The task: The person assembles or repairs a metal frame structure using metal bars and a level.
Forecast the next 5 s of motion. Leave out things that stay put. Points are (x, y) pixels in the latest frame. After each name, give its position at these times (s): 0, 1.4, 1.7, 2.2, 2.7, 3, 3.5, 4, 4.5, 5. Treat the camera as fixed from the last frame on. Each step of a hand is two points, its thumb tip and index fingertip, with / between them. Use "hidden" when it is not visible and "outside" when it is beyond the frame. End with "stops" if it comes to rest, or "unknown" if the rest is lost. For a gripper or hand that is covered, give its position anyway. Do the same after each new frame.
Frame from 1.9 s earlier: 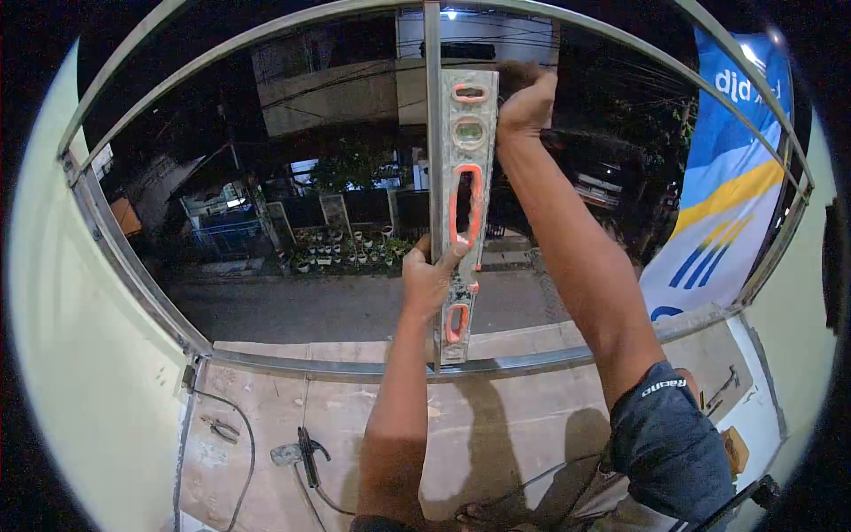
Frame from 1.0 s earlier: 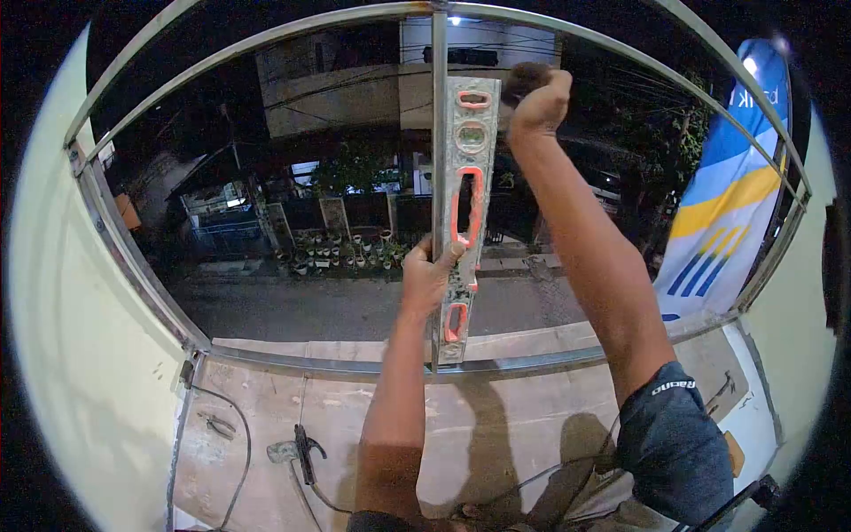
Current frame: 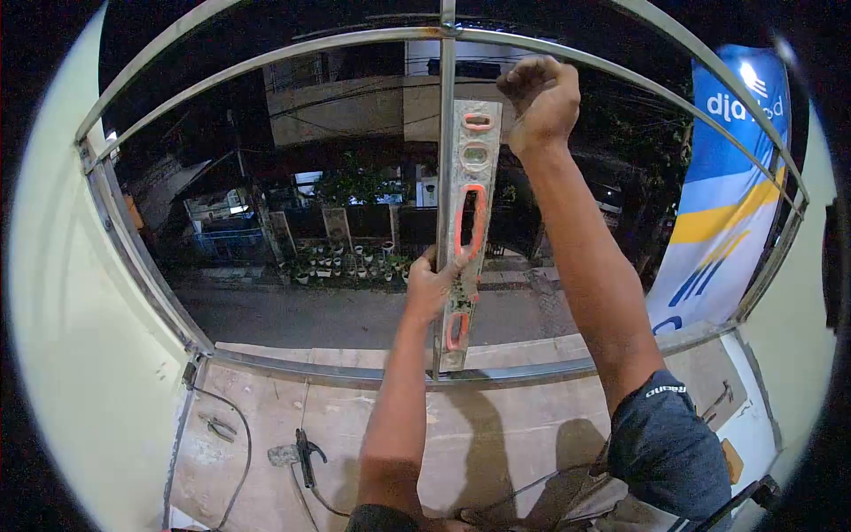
grey spirit level with orange inserts: (469, 229) (467, 256) stops
left hand: (468, 253)/(465, 254) (466, 289)/(459, 277) (467, 289)/(457, 278) (467, 289)/(459, 279) (468, 287)/(462, 277) (464, 288)/(454, 274) (465, 288)/(460, 279) (469, 292)/(460, 278) (467, 296)/(458, 280) (467, 306)/(456, 283)
right hand: (556, 63)/(522, 68) (468, 89)/(473, 88) (480, 106)/(485, 86) (481, 95)/(484, 87) (470, 98)/(474, 82) (487, 104)/(492, 88) (553, 104)/(535, 105) (516, 317)/(504, 319) (489, 312)/(474, 315) (490, 323)/(480, 325)

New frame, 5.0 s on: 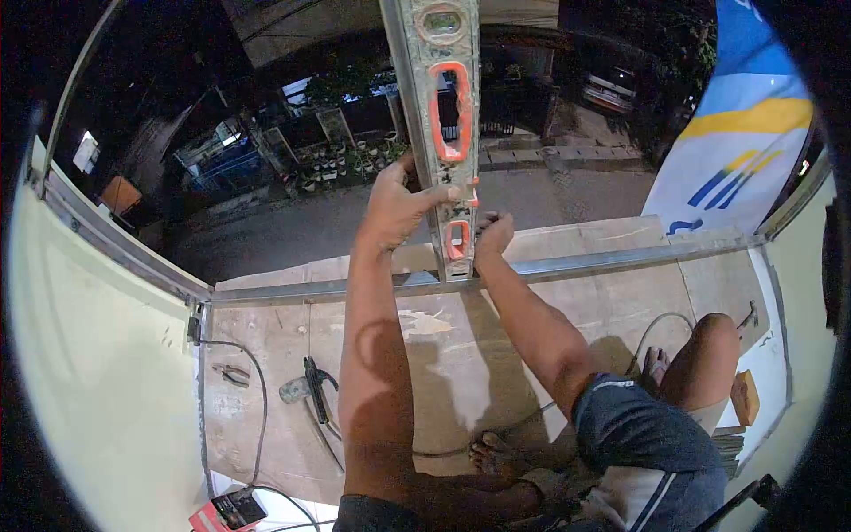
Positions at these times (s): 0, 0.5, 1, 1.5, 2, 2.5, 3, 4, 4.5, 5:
grey spirit level with orange inserts: (449, 120) (452, 118) (453, 118) (452, 118) (454, 117) (453, 117) (453, 117) (439, 242) (432, 246) (464, 130)
left hand: (463, 192)/(446, 162) (463, 193)/(447, 162) (459, 194)/(443, 159) (462, 191)/(445, 163) (462, 190)/(444, 160) (460, 191)/(442, 162) (456, 194)/(440, 164) (371, 235)/(388, 234) (396, 230)/(409, 230) (408, 228)/(415, 225)
right hand: (502, 210)/(490, 212) (491, 219)/(483, 223) (502, 222)/(487, 227) (513, 218)/(497, 218) (484, 217)/(471, 223) (480, 222)/(467, 227) (478, 227)/(463, 230) (435, 159)/(435, 147) (414, 183)/(424, 149) (428, 176)/(438, 158)

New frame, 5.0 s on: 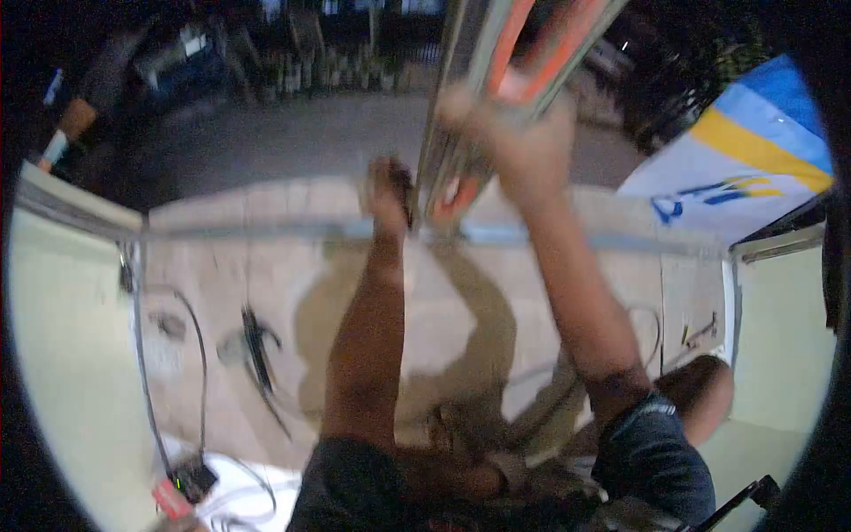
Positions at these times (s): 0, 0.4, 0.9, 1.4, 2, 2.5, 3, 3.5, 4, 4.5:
grey spirit level with orange inserts: (535, 53) (536, 32) (535, 31) (525, 32) (529, 32) (531, 32) (528, 34) (529, 33) (528, 33) (557, 25)
left hand: (382, 161)/(392, 158) (392, 156)/(409, 156) (375, 157)/(387, 154) (368, 150)/(379, 150) (366, 158)/(376, 156) (362, 159)/(373, 160) (386, 158)/(394, 155) (367, 103)/(382, 104) outside outside

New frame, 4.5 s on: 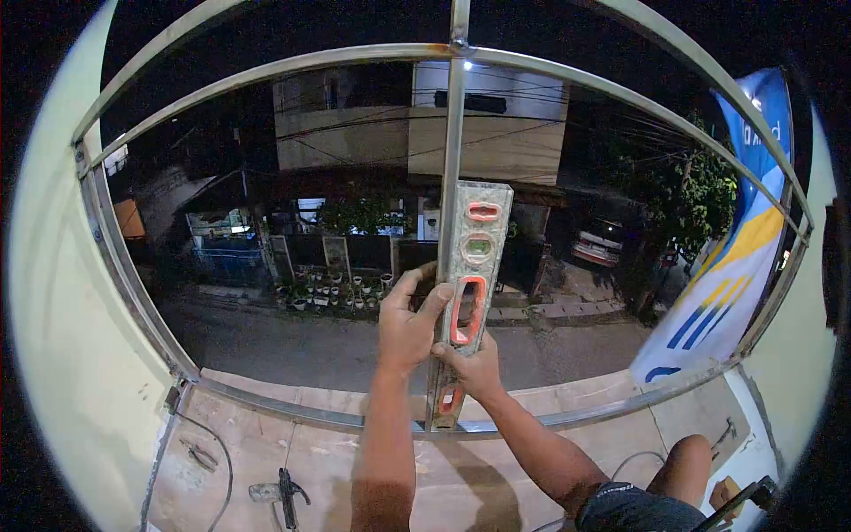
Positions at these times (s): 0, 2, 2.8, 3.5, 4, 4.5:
grey spirit level with orange inserts: (468, 310) (569, 353) (662, 389) (687, 504) (675, 479) hidden
left hand: (454, 286)/(440, 267) (411, 408)/(408, 387) (429, 425)/(431, 410) (439, 425)/(438, 413) (430, 428)/(419, 420) (442, 431)/(425, 403)
right hand: (435, 349)/(451, 328) (555, 397)/(567, 366) (685, 413)/(694, 391) (680, 494)/(691, 495) (669, 456)/(676, 440) (457, 435)/(454, 413)

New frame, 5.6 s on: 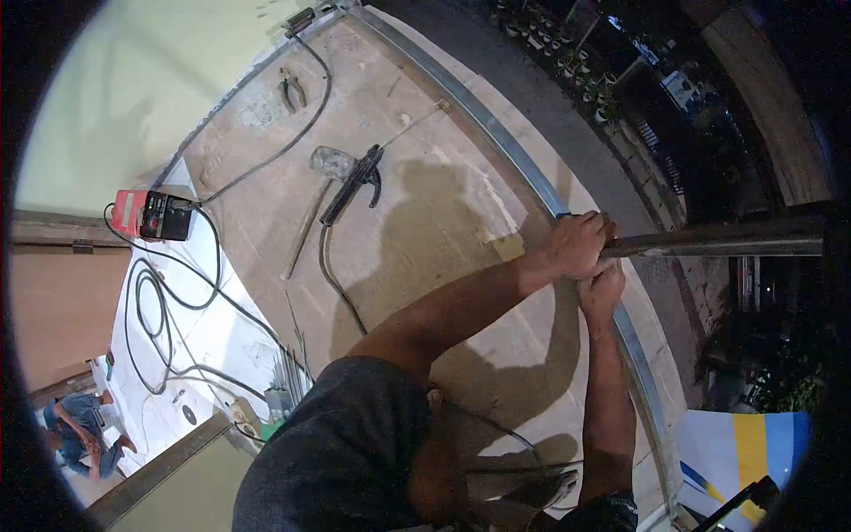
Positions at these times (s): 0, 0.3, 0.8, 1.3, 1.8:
right hand: (583, 265)/(593, 264) (583, 262)/(595, 266) (581, 261)/(600, 251) stops

